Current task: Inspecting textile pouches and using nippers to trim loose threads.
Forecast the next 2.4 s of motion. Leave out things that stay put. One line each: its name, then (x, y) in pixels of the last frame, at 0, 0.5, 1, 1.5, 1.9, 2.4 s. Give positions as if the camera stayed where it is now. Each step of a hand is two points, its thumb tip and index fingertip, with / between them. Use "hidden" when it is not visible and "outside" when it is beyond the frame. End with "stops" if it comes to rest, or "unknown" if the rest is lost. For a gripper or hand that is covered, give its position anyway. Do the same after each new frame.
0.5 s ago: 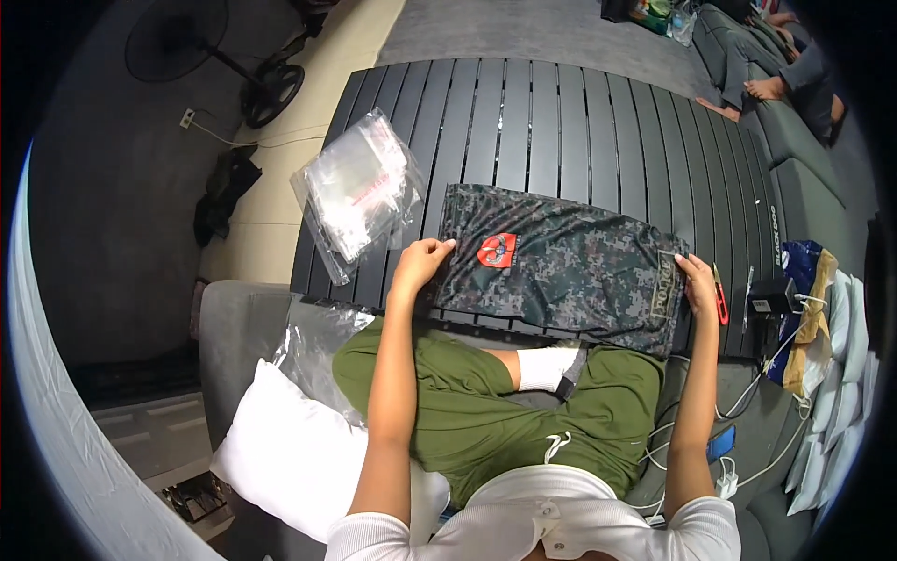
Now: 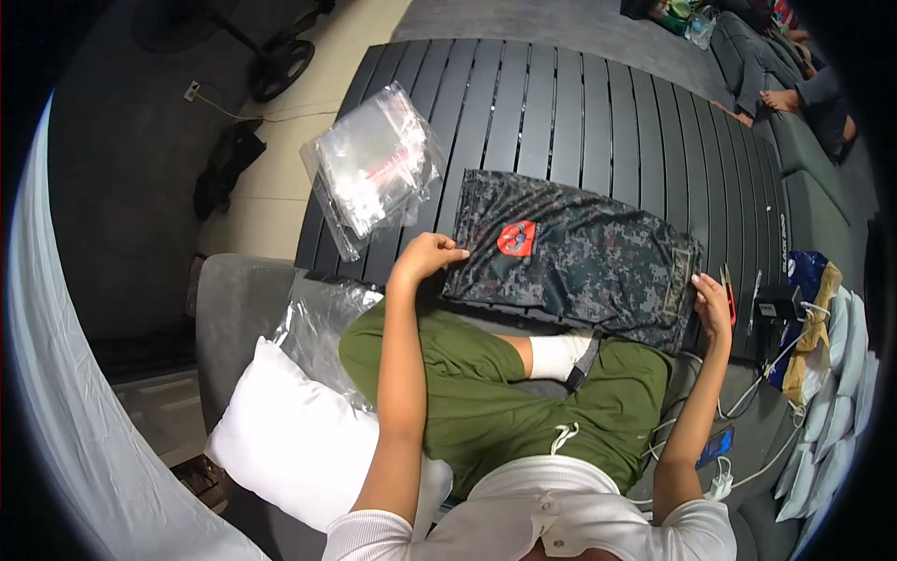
camouflage shorts: (577, 259) (586, 254) (590, 252) (598, 257) (591, 257) (630, 184)
left hand: (464, 252)/(449, 256) (470, 219)/(469, 205) (484, 226)/(480, 240) (495, 220)/(501, 216) (480, 201)/(494, 210) (470, 156)/(486, 161)
right hand: (695, 275)/(698, 281) (699, 266)/(699, 280) (708, 293)/(699, 296) (710, 296)/(703, 287) (718, 286)/(710, 275) (763, 249)/(757, 246)

